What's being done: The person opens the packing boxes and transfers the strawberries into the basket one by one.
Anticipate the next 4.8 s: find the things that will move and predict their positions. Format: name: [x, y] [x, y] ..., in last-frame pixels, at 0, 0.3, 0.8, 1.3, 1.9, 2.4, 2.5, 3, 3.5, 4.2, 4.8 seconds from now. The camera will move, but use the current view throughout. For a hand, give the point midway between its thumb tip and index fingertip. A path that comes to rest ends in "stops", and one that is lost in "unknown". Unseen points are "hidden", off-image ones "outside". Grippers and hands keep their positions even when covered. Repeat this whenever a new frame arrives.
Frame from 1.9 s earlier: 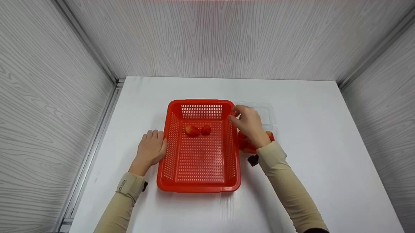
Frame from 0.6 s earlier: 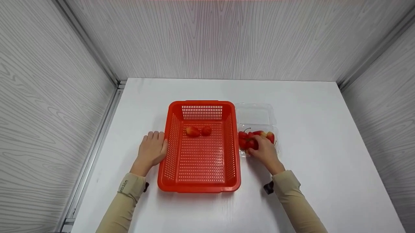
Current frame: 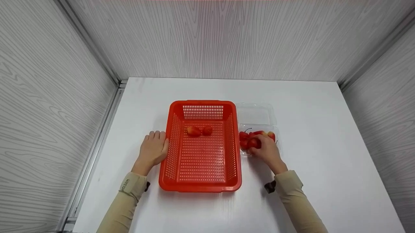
red strawberry: [254, 143] [255, 141] [253, 131] [233, 121] [222, 124] [215, 129] [214, 130] [213, 136] [214, 137] [214, 137] [216, 140]
right hand: [248, 140] [251, 138] [247, 127] [228, 118] [216, 121] [211, 128] [211, 129] [212, 134] stops

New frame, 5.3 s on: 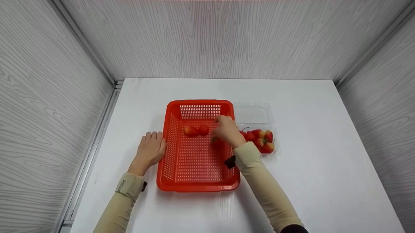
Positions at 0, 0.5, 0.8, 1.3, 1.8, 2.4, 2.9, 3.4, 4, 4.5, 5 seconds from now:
red strawberry: [243, 135] [243, 135] [243, 135] [243, 135] [241, 136] [241, 135] [242, 131] [243, 122] [229, 115] [204, 121] [196, 131]
right hand: [212, 124] [230, 115] [243, 118] [241, 128] [238, 133] [238, 132] [237, 128] [238, 118] [224, 112] [200, 117] [190, 128]

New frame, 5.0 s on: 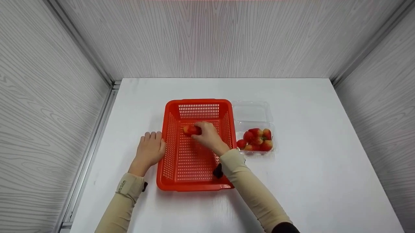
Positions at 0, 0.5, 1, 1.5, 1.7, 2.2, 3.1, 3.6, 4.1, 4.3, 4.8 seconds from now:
red strawberry: [195, 130] [191, 139] [191, 141] [190, 142] [191, 143] [189, 147] stops
right hand: [190, 128] [187, 136] [188, 138] [188, 138] [188, 138] [188, 139] [193, 118] [216, 107] [235, 118] [239, 128] [239, 141]

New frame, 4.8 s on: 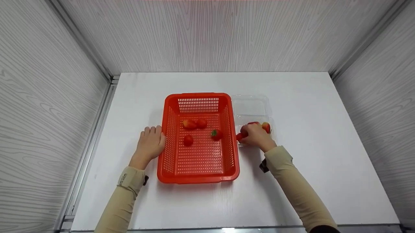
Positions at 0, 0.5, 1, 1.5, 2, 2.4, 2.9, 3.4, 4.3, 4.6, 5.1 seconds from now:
red strawberry: [241, 137] [241, 135] [241, 132] [244, 126] [242, 112] [226, 105] [212, 112] [202, 124] [199, 136] stops
right hand: [238, 134] [236, 133] [236, 131] [241, 124] [238, 111] [222, 103] [206, 110] [198, 122] [198, 134] stops

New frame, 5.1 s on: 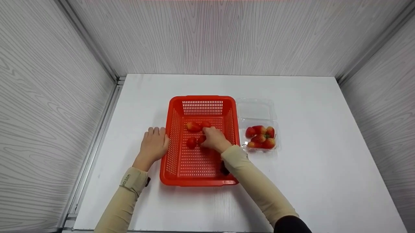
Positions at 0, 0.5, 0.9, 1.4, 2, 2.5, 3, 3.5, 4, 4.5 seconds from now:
red strawberry: [250, 132] [250, 132] [250, 132] [250, 132] [250, 132] [247, 134] [246, 134] [246, 132] [248, 125] [245, 117]
right hand: [200, 138] [197, 126] [204, 110] [228, 101] [247, 120] [245, 132] [243, 132] [244, 132] [245, 125] [241, 117]

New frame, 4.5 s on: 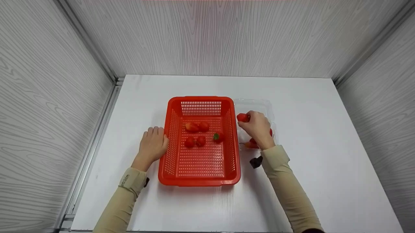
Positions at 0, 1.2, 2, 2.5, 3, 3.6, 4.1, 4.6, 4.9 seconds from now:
red strawberry: [243, 118] [212, 127] [209, 139] [209, 143] stops
right hand: [239, 118] [207, 128] [208, 138] [209, 142] [207, 141] [208, 135] [216, 117] [240, 109] [252, 116]

